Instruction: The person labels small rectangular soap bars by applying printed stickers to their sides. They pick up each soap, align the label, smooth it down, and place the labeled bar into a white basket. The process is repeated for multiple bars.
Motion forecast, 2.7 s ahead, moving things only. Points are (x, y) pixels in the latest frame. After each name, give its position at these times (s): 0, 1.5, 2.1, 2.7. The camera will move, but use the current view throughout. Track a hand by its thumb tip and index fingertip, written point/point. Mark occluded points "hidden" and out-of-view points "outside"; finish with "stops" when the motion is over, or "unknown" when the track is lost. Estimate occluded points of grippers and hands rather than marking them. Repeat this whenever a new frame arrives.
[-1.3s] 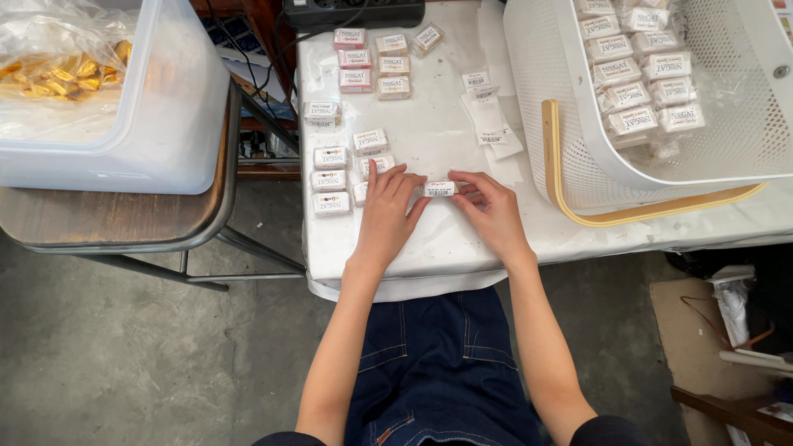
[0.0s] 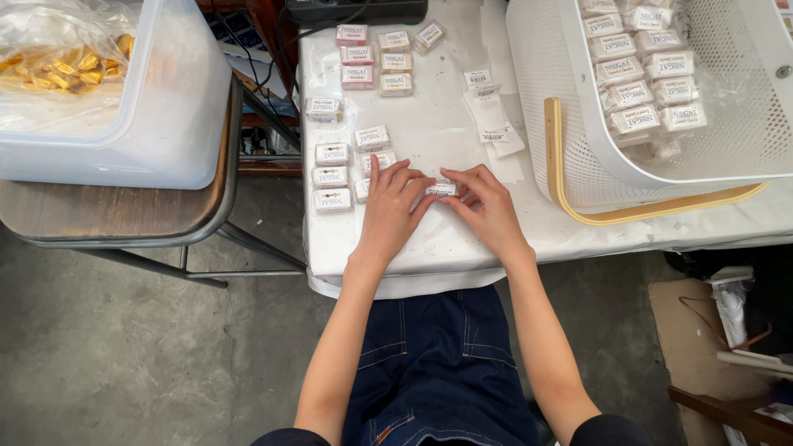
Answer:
small wrapped bar with white printed label: (441, 190) (441, 162) (358, 109) (322, 124)
left hand: (436, 196)/(433, 181) (418, 187)/(418, 159) (330, 143)/(343, 119) (296, 145)/(311, 128)
right hand: (443, 199)/(444, 174) (445, 181)/(460, 160) (375, 116)/(373, 95) (336, 134)/(331, 115)

